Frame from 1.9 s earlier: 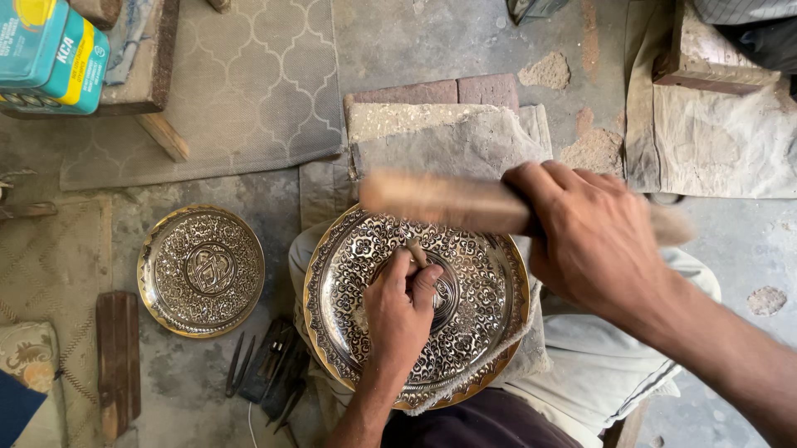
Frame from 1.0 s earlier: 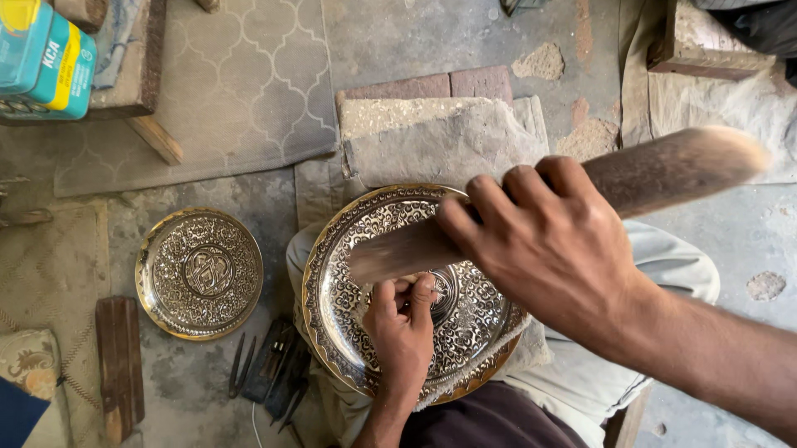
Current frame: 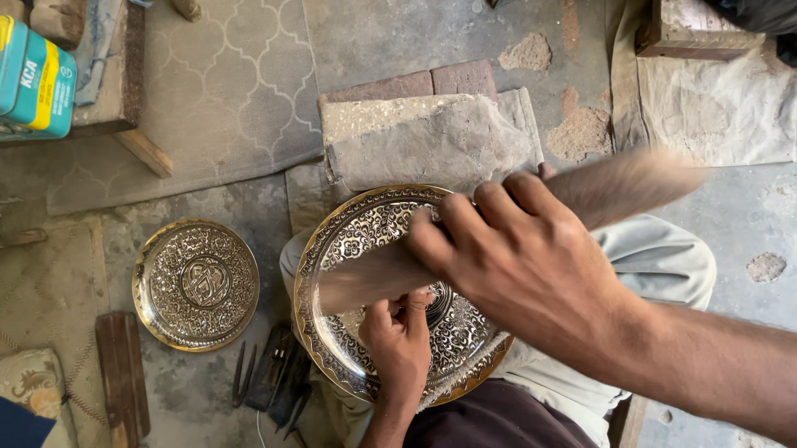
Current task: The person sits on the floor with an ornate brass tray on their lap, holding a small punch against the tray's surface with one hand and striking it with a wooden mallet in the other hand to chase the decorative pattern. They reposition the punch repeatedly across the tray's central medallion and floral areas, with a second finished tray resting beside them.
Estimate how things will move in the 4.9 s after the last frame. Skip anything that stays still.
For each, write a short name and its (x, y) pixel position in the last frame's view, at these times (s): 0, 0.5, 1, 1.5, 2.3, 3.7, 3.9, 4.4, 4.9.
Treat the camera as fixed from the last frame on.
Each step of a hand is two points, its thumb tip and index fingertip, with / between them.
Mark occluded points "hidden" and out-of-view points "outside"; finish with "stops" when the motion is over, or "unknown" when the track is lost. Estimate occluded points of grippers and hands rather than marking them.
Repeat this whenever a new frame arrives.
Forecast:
wooden mallet stick: (508, 231) (625, 243) (620, 324) (617, 293) (636, 334) (636, 340) (630, 326) (621, 270) (630, 239)
small metal punch: (401, 306) (448, 258) (490, 273) (471, 256) (287, 281) (339, 308) (398, 253) (467, 243) (467, 248)
left hand: (421, 290)/(413, 286) (461, 275)/(445, 264) (460, 273)/(481, 273) (464, 270)/(465, 260) (304, 289)/(298, 281) (363, 324)/(343, 297) (415, 274)/(406, 250) (469, 269)/(473, 240) (470, 269)/(458, 252)
right hand: (455, 248)/(439, 207) (610, 249)/(583, 217) (590, 325)/(612, 296) (596, 308)/(613, 270) (605, 337)/(627, 324) (605, 349)/(618, 326) (597, 340)/(625, 314) (617, 288)/(630, 240) (604, 271)/(634, 233)

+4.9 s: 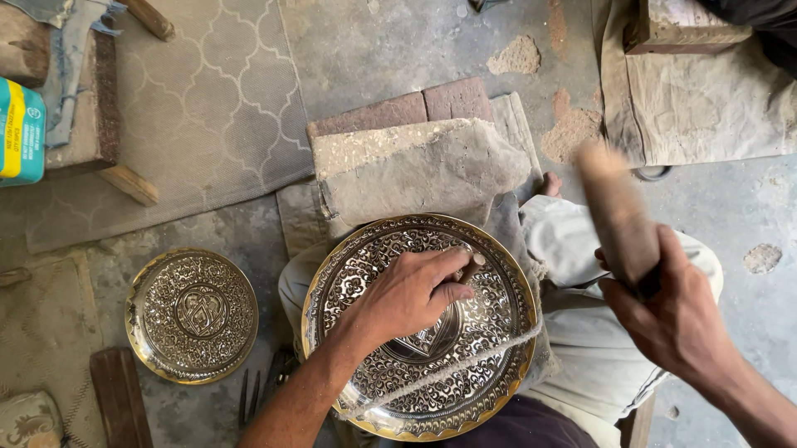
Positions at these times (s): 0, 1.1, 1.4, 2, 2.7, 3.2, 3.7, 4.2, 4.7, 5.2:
wooden mallet stick: (633, 249) (620, 253) (619, 253) (602, 273) (624, 271) (621, 227) (610, 232) (605, 254) (613, 251) (618, 246)
small metal punch: (471, 270) (468, 270) (469, 270) (469, 271) (453, 268) (454, 268) (454, 266) (454, 269) (462, 266) (467, 263)
left hand: (475, 292)/(462, 274) (472, 290)/(463, 271) (472, 288)/(465, 270) (471, 291)/(465, 271) (463, 287)/(457, 264) (462, 287)/(459, 260) (462, 285)/(458, 258) (461, 286)/(458, 263) (467, 283)/(465, 260) (467, 281)/(463, 260)
right hand: (608, 282)/(637, 242) (606, 294)/(610, 234) (598, 291)/(607, 236) (618, 297)/(611, 248) (631, 282)/(604, 239) (592, 271)/(609, 216) (590, 271)/(590, 220) (612, 263)/(577, 227) (612, 265)/(594, 220) (605, 273)/(608, 219)

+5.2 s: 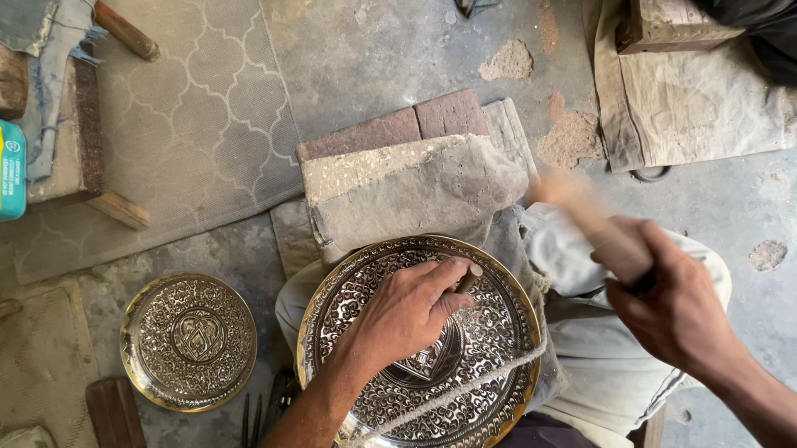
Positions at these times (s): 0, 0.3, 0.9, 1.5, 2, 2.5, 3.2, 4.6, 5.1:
wooden mallet stick: (623, 255) (609, 260) (618, 270) (605, 270) (614, 266) (647, 272) (624, 316) (584, 246) (592, 257)
small metal punch: (468, 280) (468, 280) (470, 282) (467, 284) (470, 281) (472, 281) (451, 271) (438, 275) (434, 275)
left hand: (469, 300)/(465, 277) (470, 301)/(464, 281) (471, 297)/(471, 268) (470, 296)/(474, 266) (468, 300)/(471, 266) (468, 294)/(475, 262) (457, 285)/(459, 259) (449, 300)/(443, 262) (449, 298)/(443, 274)
right hand: (611, 284)/(611, 227) (618, 291)/(599, 241) (624, 282)/(606, 240) (623, 290)/(595, 245) (621, 283)/(613, 239) (610, 295)/(640, 258) (632, 340)/(631, 295) (586, 263)/(586, 229) (593, 275)/(591, 246)

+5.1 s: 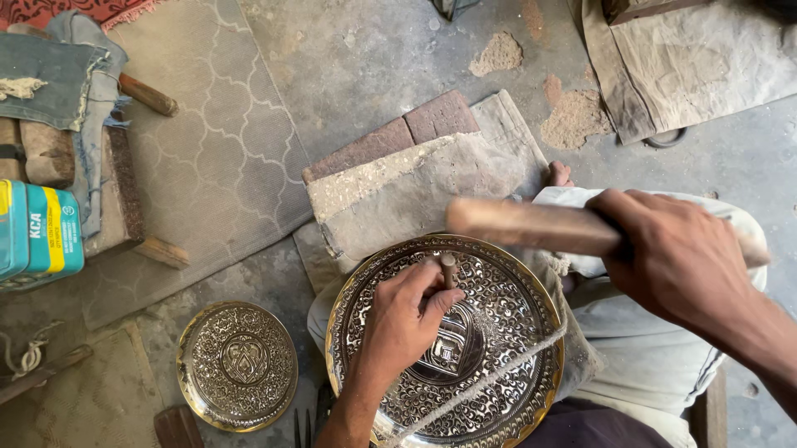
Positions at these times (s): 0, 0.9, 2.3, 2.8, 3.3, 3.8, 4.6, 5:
wooden mallet stick: (606, 233) (591, 230) (617, 194) (596, 242) (611, 251) (619, 259) (619, 222) (649, 207)
small metal punch: (448, 273) (459, 277) (460, 269) (461, 270) (463, 272) (469, 271) (458, 269) (461, 271)
right hand: (610, 251)/(604, 222) (594, 227)/(589, 210) (579, 244)/(586, 216) (602, 261)/(584, 224) (594, 261)/(601, 231) (606, 273)/(615, 240) (586, 254)/(597, 226) (592, 241)/(605, 220)

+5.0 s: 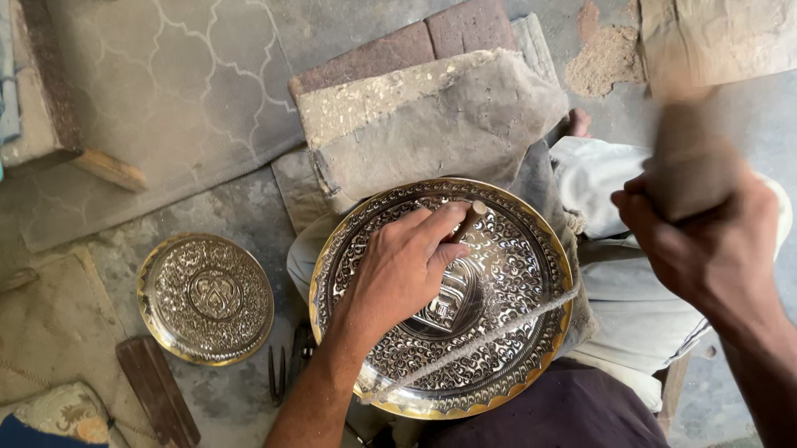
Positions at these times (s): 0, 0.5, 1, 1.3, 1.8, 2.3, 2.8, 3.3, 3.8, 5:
wooden mallet stick: (691, 168) (618, 217) (743, 234) (747, 252) (737, 247) (738, 196) (664, 119) (418, 182) (521, 135) (642, 290)
small metal punch: (470, 221) (470, 222) (257, 309) (260, 392) (316, 326) (375, 240) (383, 242) (387, 254) (400, 230) (525, 258)
left hand: (468, 248)/(466, 210) (464, 246)/(466, 212) (306, 306)/(271, 292) (288, 378)/(257, 374) (349, 323)/(320, 309) (403, 237)/(385, 241) (411, 241)/(399, 249) (412, 247)/(401, 255) (423, 235)/(409, 243) (483, 242)/(514, 240)
right hand: (617, 201)/(635, 179) (616, 243)/(626, 199) (692, 254)/(731, 245) (697, 256)/(699, 262) (687, 253)/(697, 260) (690, 236)/(712, 218) (623, 199)/(648, 148) (469, 179)/(398, 96) (570, 127)/(502, 97) (644, 299)/(658, 268)

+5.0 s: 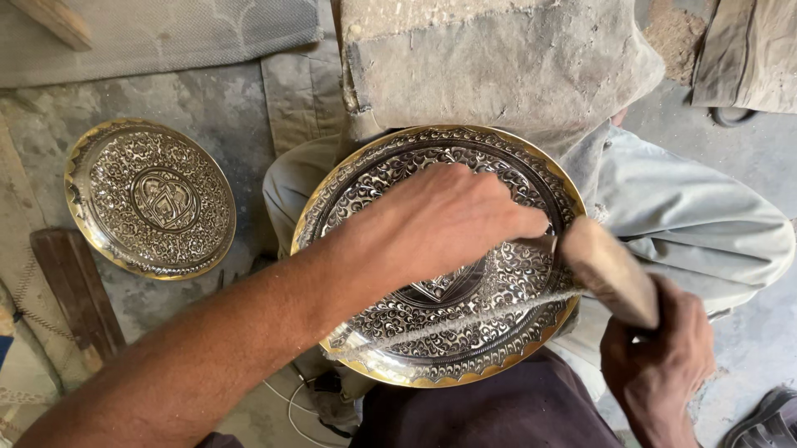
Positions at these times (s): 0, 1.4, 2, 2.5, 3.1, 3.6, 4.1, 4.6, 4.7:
wooden mallet stick: (629, 296) (721, 230) (642, 202) (638, 158) (724, 146) (686, 121) (469, 161) (449, 211) (440, 225)
small metal punch: (538, 241) (525, 187) (480, 178) (443, 184) (443, 175) (456, 170) (388, 245) hidden hidden
left hand: (499, 215)/(531, 220) (473, 196)/(517, 177) (470, 198)/(478, 162) (455, 199)/(439, 163) (445, 200)/(440, 154) (446, 198)/(450, 161) (410, 222)/(387, 217) (410, 239)/(404, 253) (408, 244)/(390, 248)
right hand: (626, 305)/(654, 279) (657, 260)/(711, 237) (670, 219)/(663, 167) (672, 175)/(662, 102) (685, 182)/(697, 118) (668, 155)/(675, 88) (537, 163)/(458, 82) (445, 179)/(391, 137) (451, 197)/(382, 144)

